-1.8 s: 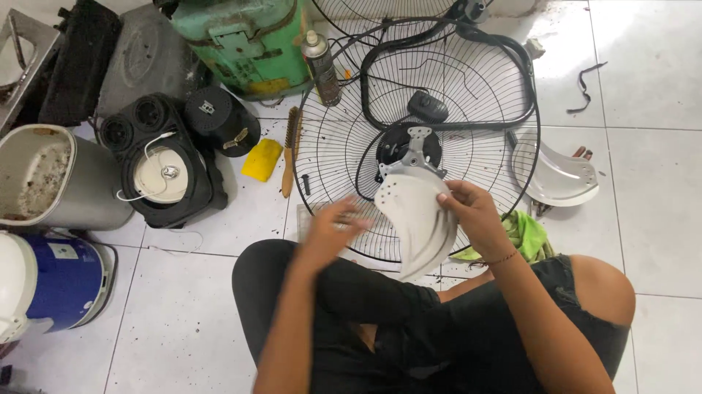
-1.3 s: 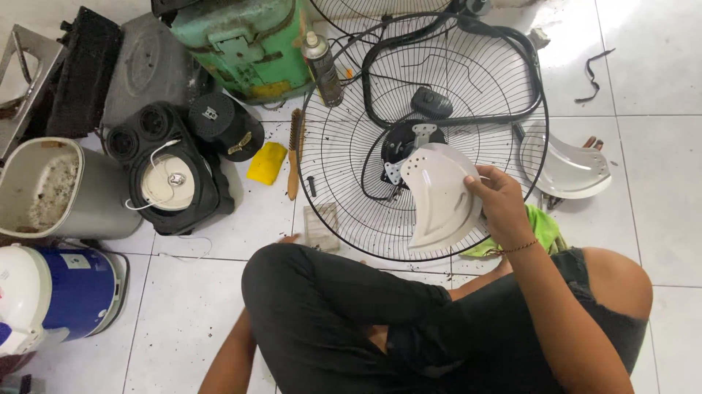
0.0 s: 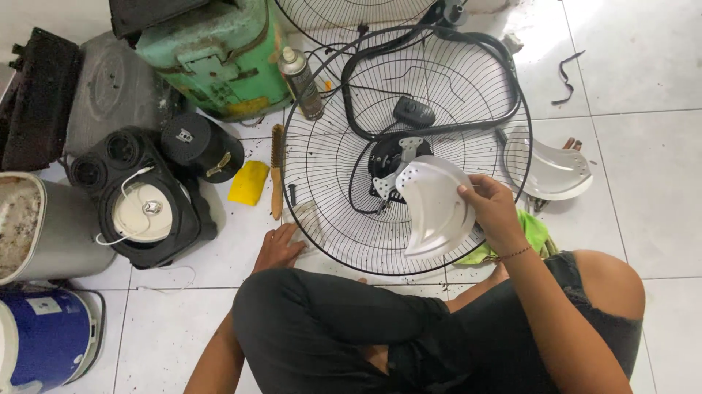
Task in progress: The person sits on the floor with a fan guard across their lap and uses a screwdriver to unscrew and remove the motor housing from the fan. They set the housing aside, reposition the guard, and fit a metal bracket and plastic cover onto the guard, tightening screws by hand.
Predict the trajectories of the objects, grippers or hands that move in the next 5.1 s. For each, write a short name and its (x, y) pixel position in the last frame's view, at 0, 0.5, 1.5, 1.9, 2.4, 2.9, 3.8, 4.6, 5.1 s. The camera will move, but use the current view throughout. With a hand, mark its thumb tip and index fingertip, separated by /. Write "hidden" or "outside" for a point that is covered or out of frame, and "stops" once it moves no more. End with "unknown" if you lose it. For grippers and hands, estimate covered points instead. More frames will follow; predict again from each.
curved silver fan blade: (438, 206) (439, 207) (446, 230) (443, 245) (448, 249) (441, 246) (408, 236) (409, 229) (409, 228)
left hand: (296, 255)/(304, 244) (287, 241)/(285, 239) (420, 215)/(419, 211) (420, 216)/(420, 215) (421, 216)/(422, 220) (420, 221)/(409, 214) (404, 206)/(400, 196) stops
right hand: (461, 188)/(459, 180) (463, 189)/(459, 183) (463, 204)/(457, 203) (430, 230)/(425, 217) (430, 222)/(428, 211) (438, 200)/(437, 192) (428, 204)/(425, 197) (431, 200)/(428, 193) (432, 199)/(429, 192)

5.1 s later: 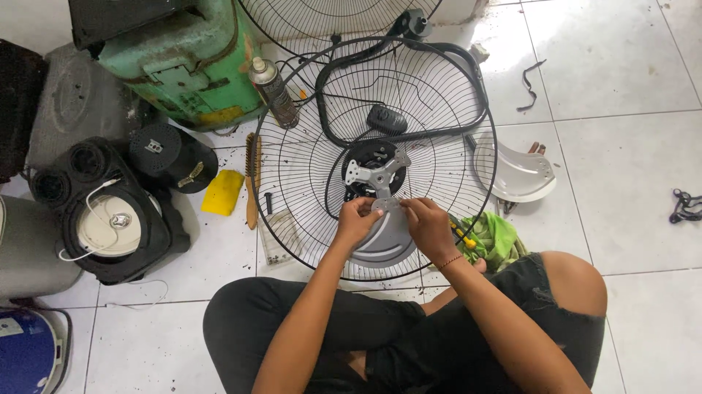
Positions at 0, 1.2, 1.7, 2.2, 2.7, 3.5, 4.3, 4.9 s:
right hand: (406, 208)/(403, 202) (404, 209)/(401, 202) (406, 206)/(403, 200) (392, 208)/(388, 201) (394, 204)/(386, 199) (391, 205)/(386, 200) (388, 203)/(390, 200) (390, 204)/(392, 201)

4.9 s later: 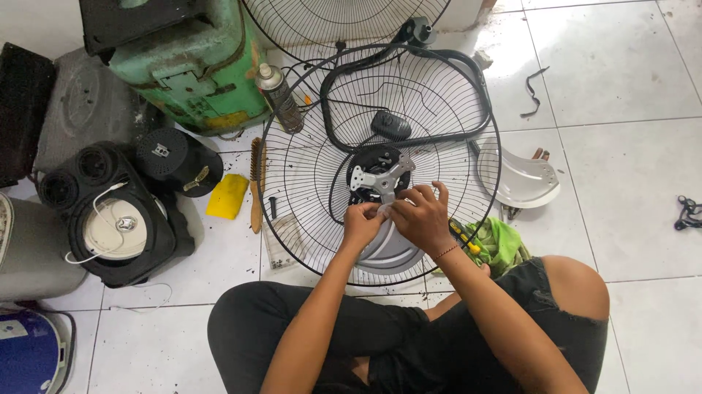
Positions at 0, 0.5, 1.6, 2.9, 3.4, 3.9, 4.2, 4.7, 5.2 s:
green and yellow screwdriver: (465, 239) (465, 239) (465, 239) (544, 178) (430, 238) (415, 248) (415, 247) (419, 243) (402, 239)
right hand: (392, 209)/(394, 206) (390, 210)/(391, 204) (388, 209)/(392, 205) (536, 186)/(528, 184) (417, 243)/(420, 226) (406, 252)/(405, 236) (405, 251)/(404, 236) (408, 247)/(407, 231) (410, 245)/(410, 238)

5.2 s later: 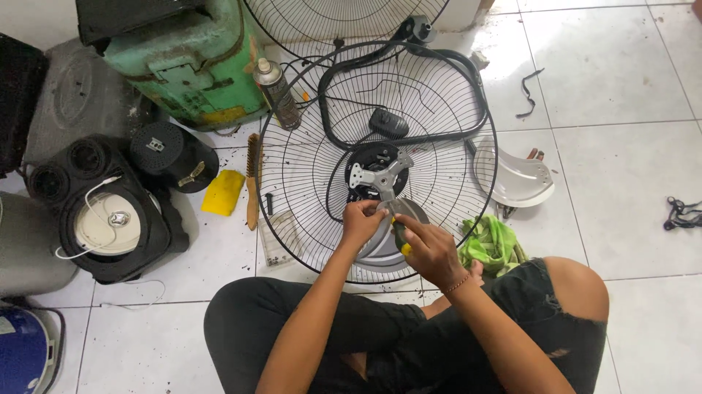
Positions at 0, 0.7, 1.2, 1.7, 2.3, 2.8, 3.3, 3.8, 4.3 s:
green and yellow screwdriver: (400, 232) (400, 221) (408, 213) (404, 222) (401, 223) (400, 222) (406, 219) stops
right hand: (407, 239)/(408, 232) (395, 239)/(405, 219) (407, 228)/(422, 203) (399, 236)/(405, 221) (391, 240)/(399, 224) (395, 239)/(399, 221) (394, 230)/(410, 210) (387, 240)/(413, 224) (388, 238)/(411, 228)

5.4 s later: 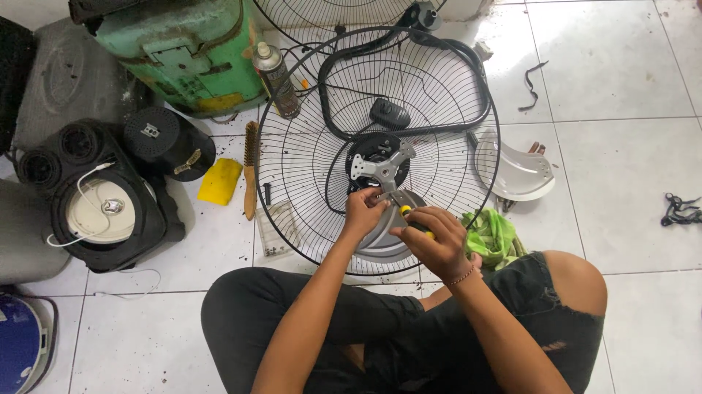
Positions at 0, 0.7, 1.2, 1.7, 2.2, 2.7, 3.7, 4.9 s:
curved silver fan blade: (385, 229) (384, 229) (390, 229) (386, 231) (388, 233) (383, 236) (400, 228) (418, 214)
green and yellow screwdriver: (411, 217) (405, 214) (414, 203) (404, 215) (403, 212) (395, 222) (441, 189) (446, 189)
left hand: (388, 202)/(386, 194) (388, 203)/(385, 194) (388, 203)/(385, 195) (388, 204)/(385, 194) (389, 203)/(387, 194) (387, 204)/(386, 195) (393, 207)/(385, 201) (451, 316)/(437, 289)
right hand: (390, 234)/(408, 232) (395, 232)/(406, 218) (407, 220)/(417, 196) (390, 235)/(401, 215) (402, 229)/(401, 200) (384, 235)/(394, 216) (425, 222)/(430, 207) (462, 277)/(460, 304)

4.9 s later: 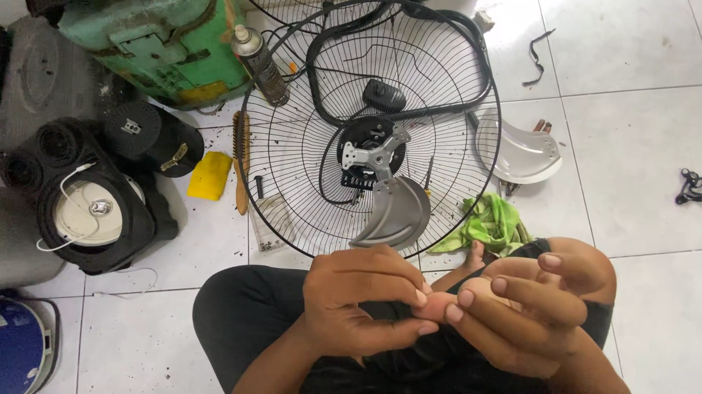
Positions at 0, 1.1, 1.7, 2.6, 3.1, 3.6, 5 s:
left hand: (434, 325)/(417, 297) (435, 324)/(430, 297) (436, 333)/(418, 302) (432, 320)/(429, 318) (433, 322)/(411, 295) (432, 323)/(419, 299) (419, 313)/(416, 286)
right hand: (449, 278)/(445, 310) (445, 305)/(451, 305) (426, 305)/(455, 305) (417, 297)/(443, 296) (408, 304)/(442, 293) (418, 297)/(434, 303) (464, 270)/(444, 299)

